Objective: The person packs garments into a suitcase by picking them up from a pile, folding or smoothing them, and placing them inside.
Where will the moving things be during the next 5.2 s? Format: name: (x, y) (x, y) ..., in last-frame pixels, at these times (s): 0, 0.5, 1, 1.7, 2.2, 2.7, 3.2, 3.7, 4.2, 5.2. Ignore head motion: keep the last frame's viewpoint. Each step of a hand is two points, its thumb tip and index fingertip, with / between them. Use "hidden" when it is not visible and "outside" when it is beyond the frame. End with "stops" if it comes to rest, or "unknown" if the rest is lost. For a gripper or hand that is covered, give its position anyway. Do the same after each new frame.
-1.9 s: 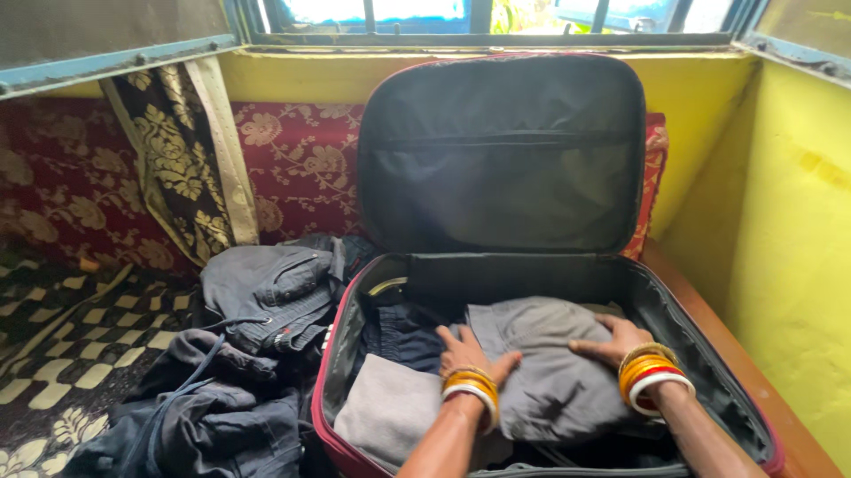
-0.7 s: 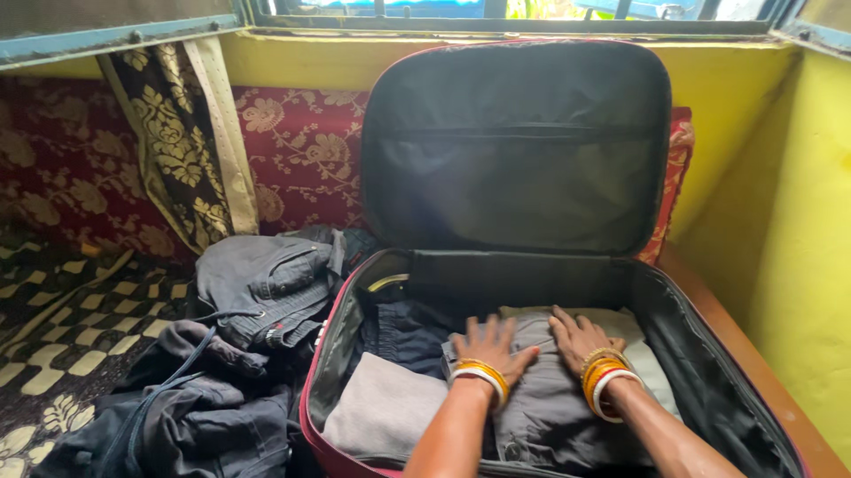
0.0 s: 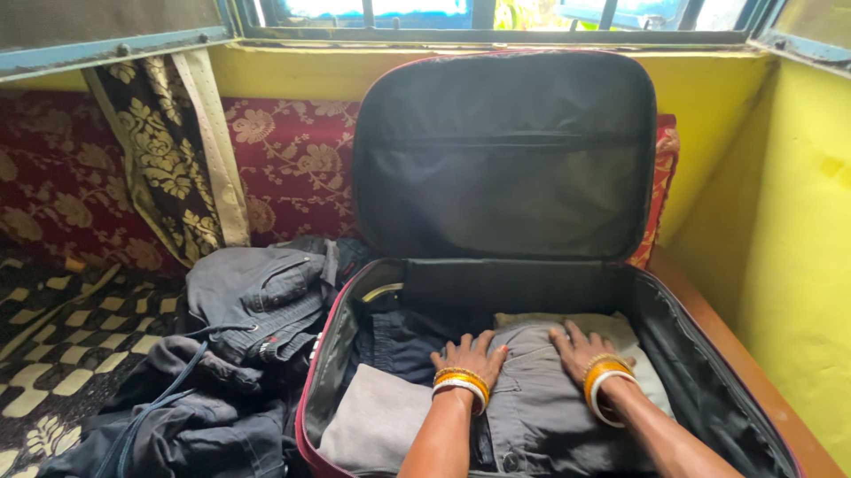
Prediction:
folded grey trousers: (548, 396) (538, 392) (539, 391) (541, 378) (524, 359) (527, 366) (527, 363) (522, 364) stops
left hand: (504, 349)/(488, 333) (572, 415)/(557, 356) (520, 396)/(508, 335) (511, 371)/(461, 318) (518, 347)/(498, 312) (524, 382)/(486, 332) (562, 431)/(531, 344) (551, 451)/(527, 342) (525, 374)/(483, 331) (530, 374)/(485, 327)
right hand: (551, 335)/(566, 319) (562, 345)/(569, 331) (510, 377)/(516, 335) (558, 344)/(592, 327) (506, 365)/(506, 323) (568, 373)/(603, 388) (580, 381)/(593, 373) (551, 337)/(557, 305) (561, 351)/(587, 334) (518, 315)/(533, 287)

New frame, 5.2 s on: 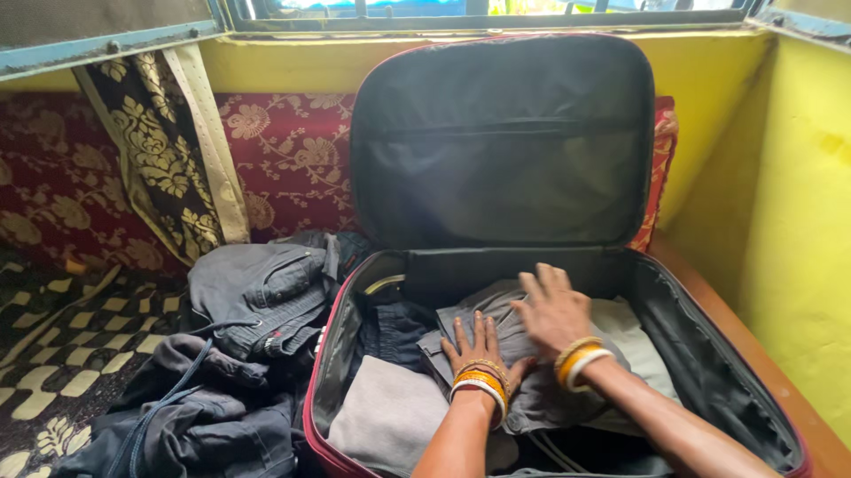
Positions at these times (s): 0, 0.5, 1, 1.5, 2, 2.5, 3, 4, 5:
folded grey trousers: (521, 353) (521, 354) (531, 353) (517, 354) (522, 353) (521, 354) (522, 353) (530, 357) (597, 404)
left hand: (532, 361)/(486, 317) (540, 370)/(509, 302) (534, 363)/(519, 319) (477, 339)/(443, 314) (521, 351)/(493, 321) (485, 345)/(441, 317) (516, 340)/(479, 296) (494, 345)/(427, 316) (548, 396)/(498, 337)
right hand: (519, 304)/(533, 276) (551, 332)/(571, 318) (523, 328)/(524, 292) (546, 352)/(570, 333) (510, 374)/(511, 332) (543, 352)/(581, 320) (535, 359)/(565, 329) (567, 337)/(605, 318) (664, 430)/(684, 397)

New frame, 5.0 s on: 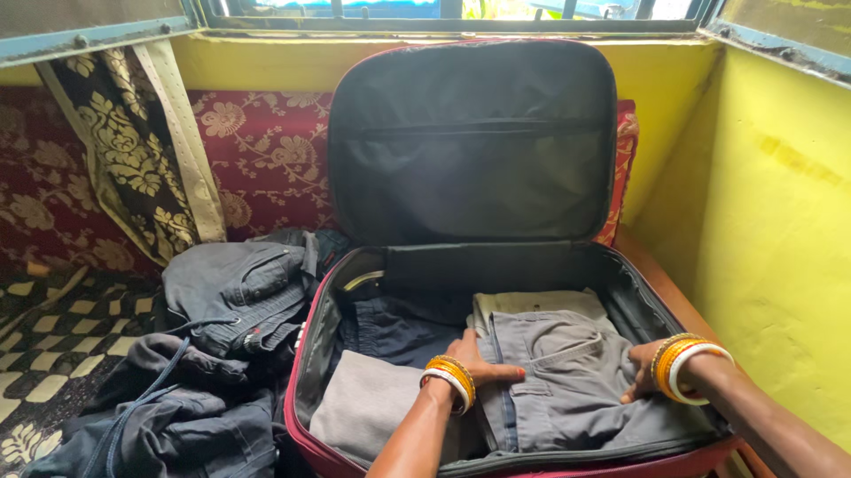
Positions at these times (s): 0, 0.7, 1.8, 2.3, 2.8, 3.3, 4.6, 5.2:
left hand: (520, 376)/(473, 324) (579, 384)/(551, 314) (534, 384)/(490, 327) (530, 383)/(485, 328) (530, 371)/(466, 334) (549, 387)/(523, 328) (540, 382)/(482, 328) (551, 402)/(514, 332)
right hand: (624, 401)/(642, 371) (552, 369)/(541, 336) (528, 344)/(532, 324) (521, 359)/(505, 337) (551, 326)/(557, 317) (526, 338)/(517, 319) (552, 315)/(559, 316) (542, 332)/(537, 320)

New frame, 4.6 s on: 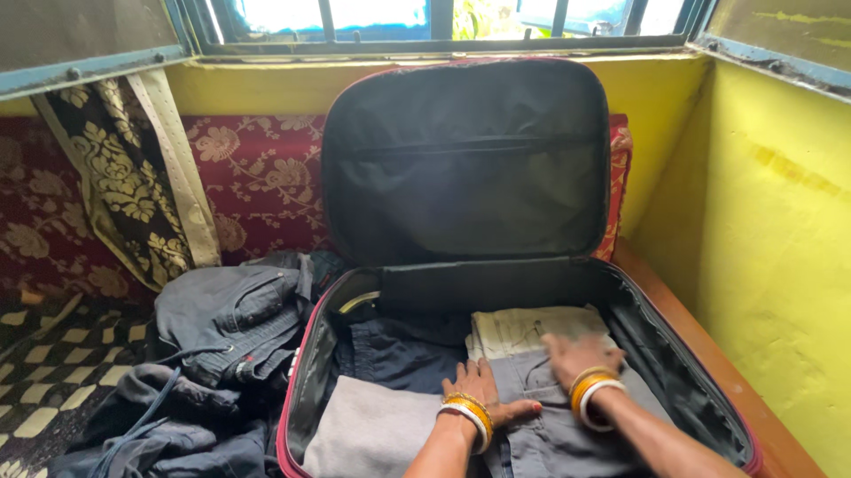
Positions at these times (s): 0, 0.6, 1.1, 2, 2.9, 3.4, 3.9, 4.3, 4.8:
folded grey trousers: (565, 418) (565, 418) (569, 412) (567, 413) (561, 416) (566, 418) (527, 403) stops
left hand: (541, 412)/(480, 354) (553, 433)/(513, 358) (520, 376)/(468, 339) (497, 383)/(486, 351) (517, 401)/(487, 363) (505, 384)/(470, 365) (423, 361)/(394, 326) (355, 350)/(319, 317) (268, 342)/(229, 319)
right hand: (552, 339)/(559, 339) (542, 357)/(537, 344) (535, 343)/(548, 341) (495, 363)/(492, 349) (517, 344)/(521, 329) (563, 348)/(572, 345) (511, 341)/(518, 327) (413, 344)/(424, 319) (298, 336)/(313, 302)

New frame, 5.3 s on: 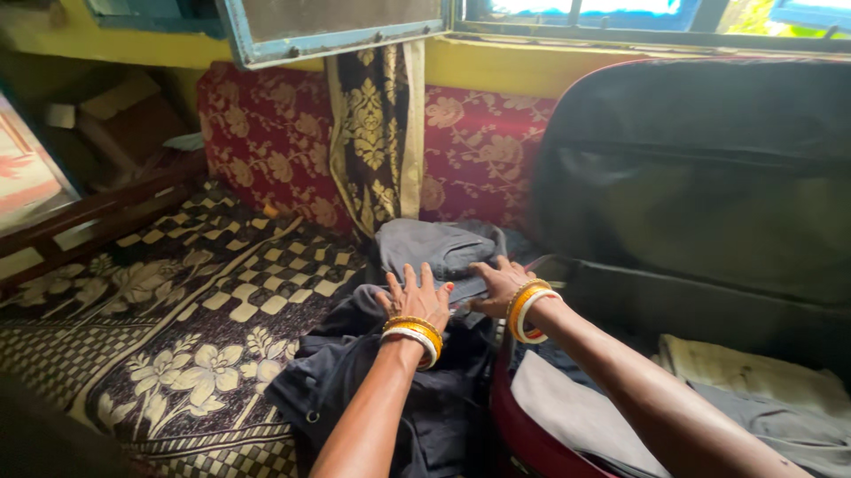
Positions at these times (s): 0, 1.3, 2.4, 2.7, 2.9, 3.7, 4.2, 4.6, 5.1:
dark grey cargo pants: (441, 259) (562, 228) (594, 352) (589, 344) (612, 309) (684, 302) outside outside (809, 279)
left hand: (446, 287)/(421, 262) (440, 217)/(401, 208) (489, 321)/(481, 306) (487, 286)/(483, 282) (540, 229)/(542, 219) (690, 266)/(630, 200) (650, 255)/(643, 205) (732, 383)/(712, 246) (695, 207)/(659, 189)
right hand: (467, 310)/(471, 267) (690, 106)/(672, 88) (597, 308)/(631, 247) (641, 305)/(636, 293) (720, 265)/(700, 254) (772, 264)/(750, 254) outside outside outside

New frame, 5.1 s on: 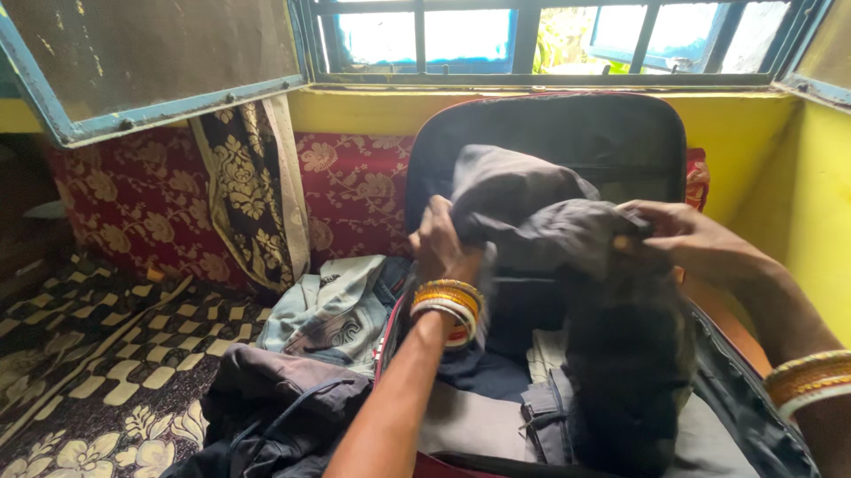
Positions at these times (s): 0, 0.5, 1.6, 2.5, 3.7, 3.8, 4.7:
dark grey cargo pants: (585, 266) (480, 366) (500, 360) stops
left hand: (475, 225)/(450, 214) (352, 297)/(347, 272) (492, 340)/(495, 332) (529, 345)/(527, 329) (512, 361)/(500, 353) (530, 367)/(515, 347) (564, 381)/(550, 359)
right hand: (622, 245)/(605, 224) (548, 387)/(538, 347) (605, 336)/(634, 344) (618, 327)/(629, 313) (605, 354)/(633, 339) (602, 357)/(624, 342) (598, 352)/(622, 337)

